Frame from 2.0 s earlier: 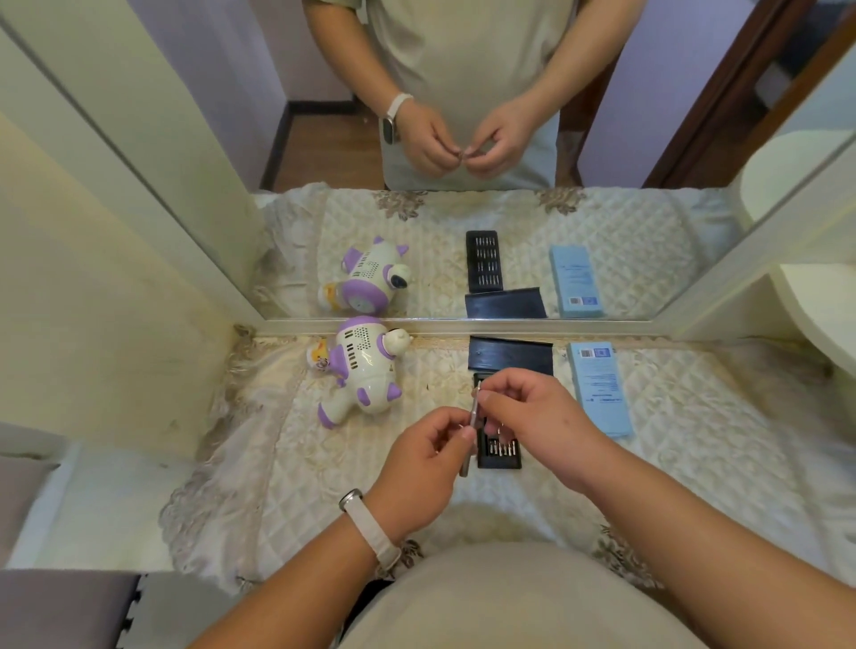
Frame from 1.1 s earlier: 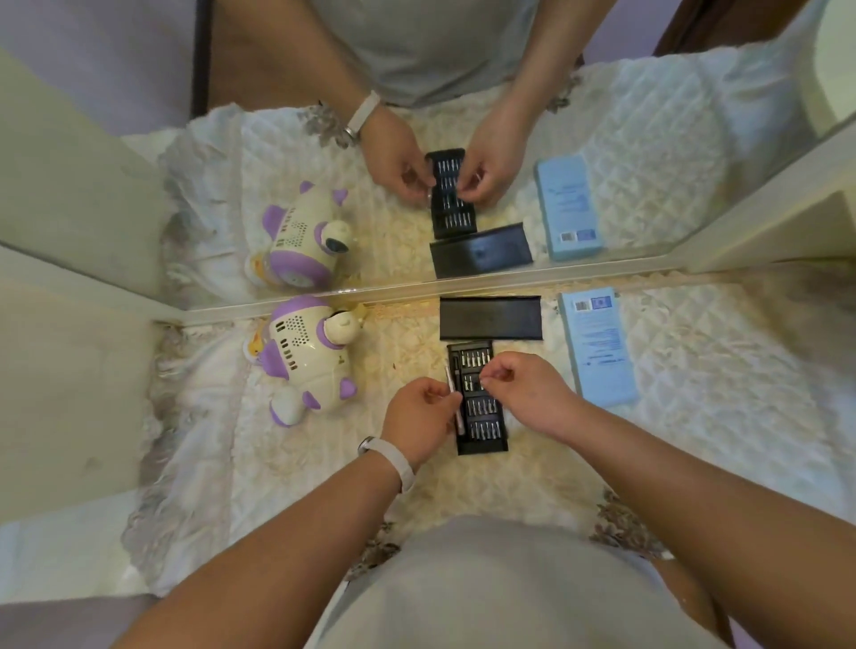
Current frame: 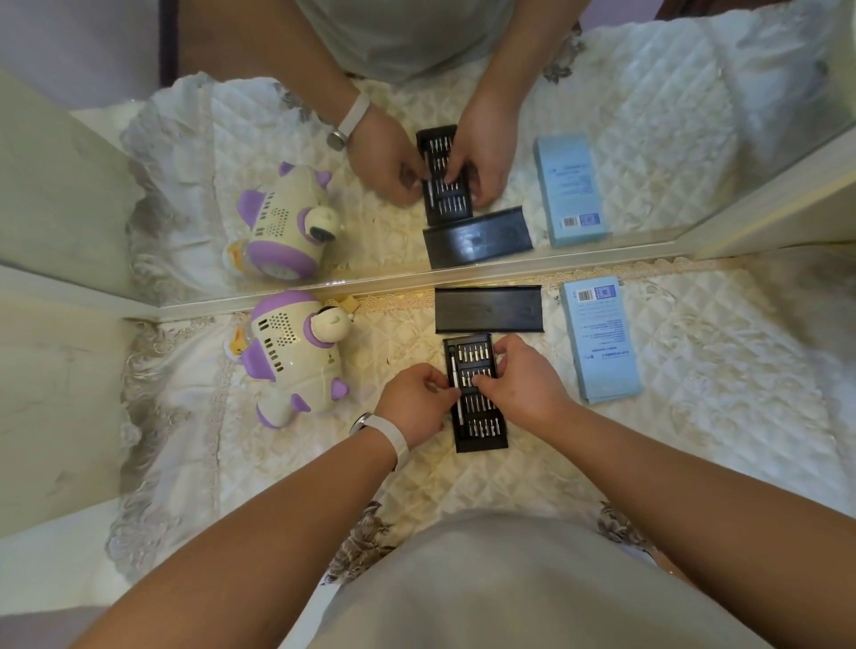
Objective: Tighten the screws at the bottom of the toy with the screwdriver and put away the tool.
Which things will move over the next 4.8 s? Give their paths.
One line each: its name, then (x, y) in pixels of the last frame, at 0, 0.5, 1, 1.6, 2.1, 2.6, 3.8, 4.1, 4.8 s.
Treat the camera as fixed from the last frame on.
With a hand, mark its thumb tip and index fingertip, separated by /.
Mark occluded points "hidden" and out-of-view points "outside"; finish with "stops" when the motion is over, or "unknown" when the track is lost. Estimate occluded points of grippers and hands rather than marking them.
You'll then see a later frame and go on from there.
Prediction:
silver screwdriver handle: (456, 391) (447, 387) (407, 383) (381, 390) (422, 407) (437, 376) (406, 322) (410, 340) (419, 404)
black screwdriver bit tray: (476, 393) (463, 389) (426, 376) (404, 365) (435, 375) (443, 334) (417, 280) (409, 294) (406, 344)
black case sleeve: (488, 309) (488, 309) (476, 312) (538, 358) (631, 376) (656, 405) (602, 393) (564, 384) (612, 395)
left hand: (456, 387)/(448, 388) (462, 377)/(450, 363) (421, 359)/(409, 352) (395, 364)/(386, 354) (438, 380)/(426, 365) (451, 338)/(435, 325) (411, 272)/(393, 259) (428, 304)/(412, 282) (427, 331)/(393, 292)
right hand: (475, 374)/(490, 348) (474, 353)/(472, 342) (486, 327)/(494, 294) (543, 359)/(523, 337) (679, 347)/(572, 359) (644, 458)/(637, 365) (613, 475)/(596, 359) (574, 457)/(557, 356) (621, 452)/(609, 336)

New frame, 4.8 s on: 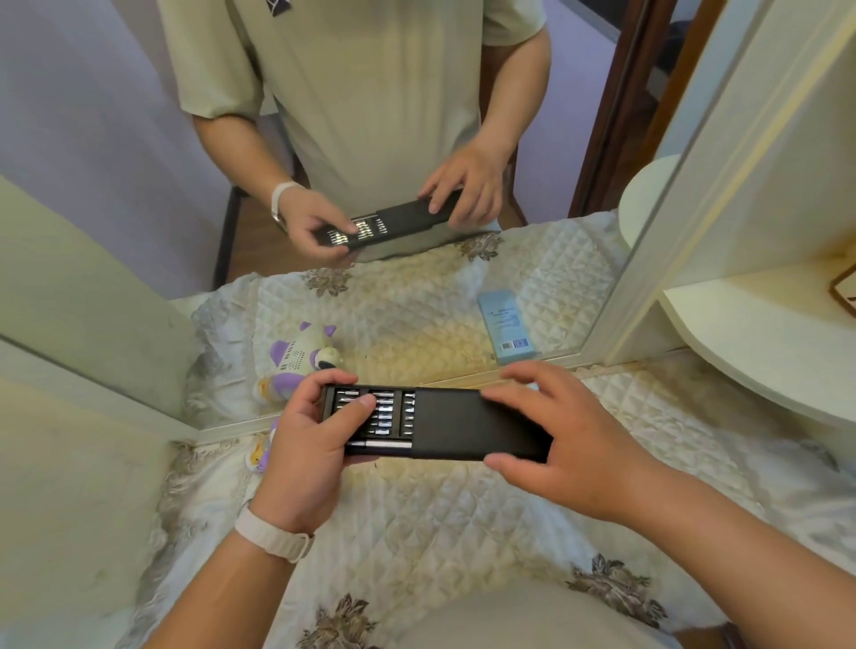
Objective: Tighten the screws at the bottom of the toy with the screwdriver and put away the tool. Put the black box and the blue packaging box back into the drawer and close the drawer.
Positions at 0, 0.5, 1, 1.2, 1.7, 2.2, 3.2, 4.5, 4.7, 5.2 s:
black case sleeve: (481, 424) (500, 411) (441, 417) (449, 419) (472, 421) (480, 440) (454, 463) outside hidden hidden
blue packaging box: (533, 398) (533, 398) (533, 398) (533, 398) (533, 398) (542, 430) (555, 436) outside outside hidden
left hand: (378, 398)/(358, 377) (387, 390)/(370, 382) (426, 394)/(407, 379) (411, 395)/(406, 379) (472, 423)/(461, 385) (477, 439)/(464, 409) (452, 465)/(437, 426) outside unknown
right hand: (487, 456)/(479, 393) (525, 397)/(539, 376) (466, 412)/(479, 370) (473, 417)/(485, 388) (485, 433)/(501, 448) (539, 456)/(564, 440) (556, 470)/(557, 452) outside outside unknown

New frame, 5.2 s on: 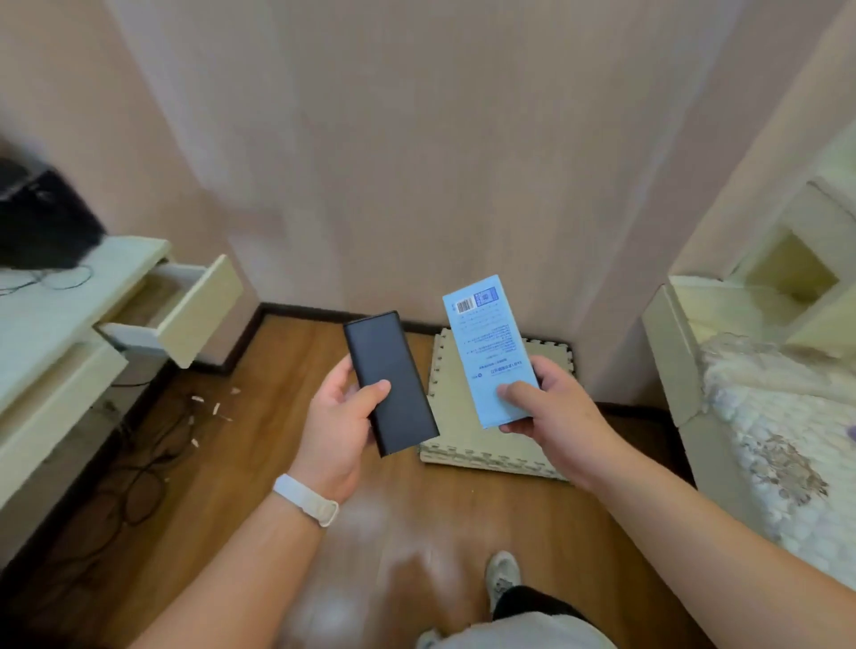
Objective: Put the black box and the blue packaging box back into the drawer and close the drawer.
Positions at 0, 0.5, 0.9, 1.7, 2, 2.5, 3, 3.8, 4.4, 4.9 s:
black case sleeve: (391, 383) (301, 318) (282, 274) (92, 271) (62, 277) (76, 245) (127, 270) (155, 309) stops
blue packaging box: (491, 352) (359, 276) (339, 225) (157, 239) (109, 232) (111, 217) (152, 243) (165, 288) stops
left hand: (386, 381)/(375, 343) (294, 311)/(274, 289) (278, 268)/(255, 252) (87, 268)/(66, 257) (55, 273)/(34, 269) (72, 245)/(54, 240) (123, 271)/(119, 278) (155, 315)/(139, 318) (161, 315)/(155, 322) (164, 325)/(144, 339)
right hand: (503, 386)/(495, 369) (376, 307)/(368, 300) (354, 253)/(347, 246) (180, 259)/(177, 256) (133, 247)/(130, 246) (130, 227)/(125, 226) (167, 248)/(166, 252) (182, 289)/(180, 292) (187, 277)/(188, 282) (209, 269)/(207, 266)

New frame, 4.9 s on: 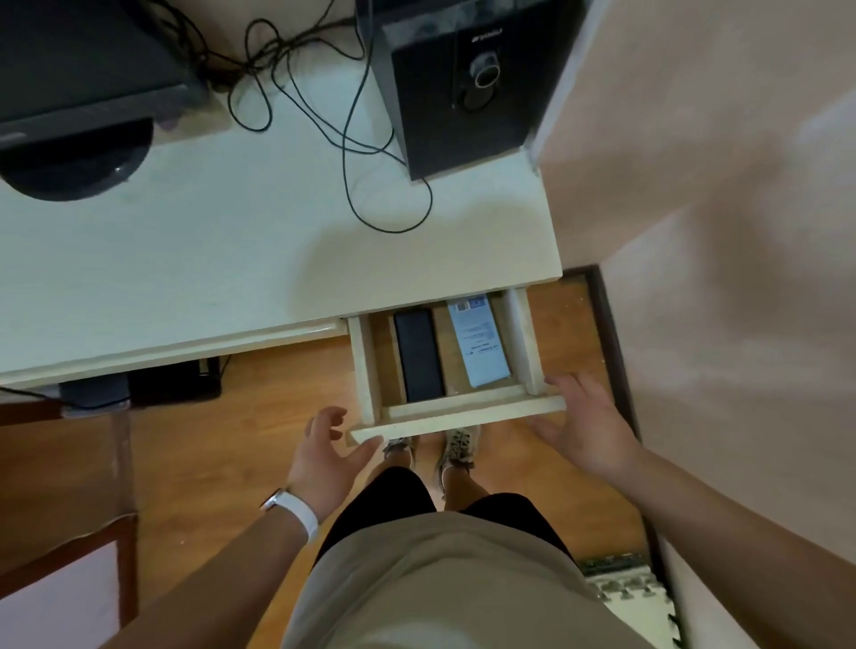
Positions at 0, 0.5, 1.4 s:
cream desk drawer: (449, 364) (449, 354) (446, 309)
left hand: (376, 439)/(348, 414) (378, 419)/(354, 404) (361, 322)/(342, 335)
right hand: (528, 420)/(545, 379) (529, 399)/(565, 363) (520, 296)/(539, 287)

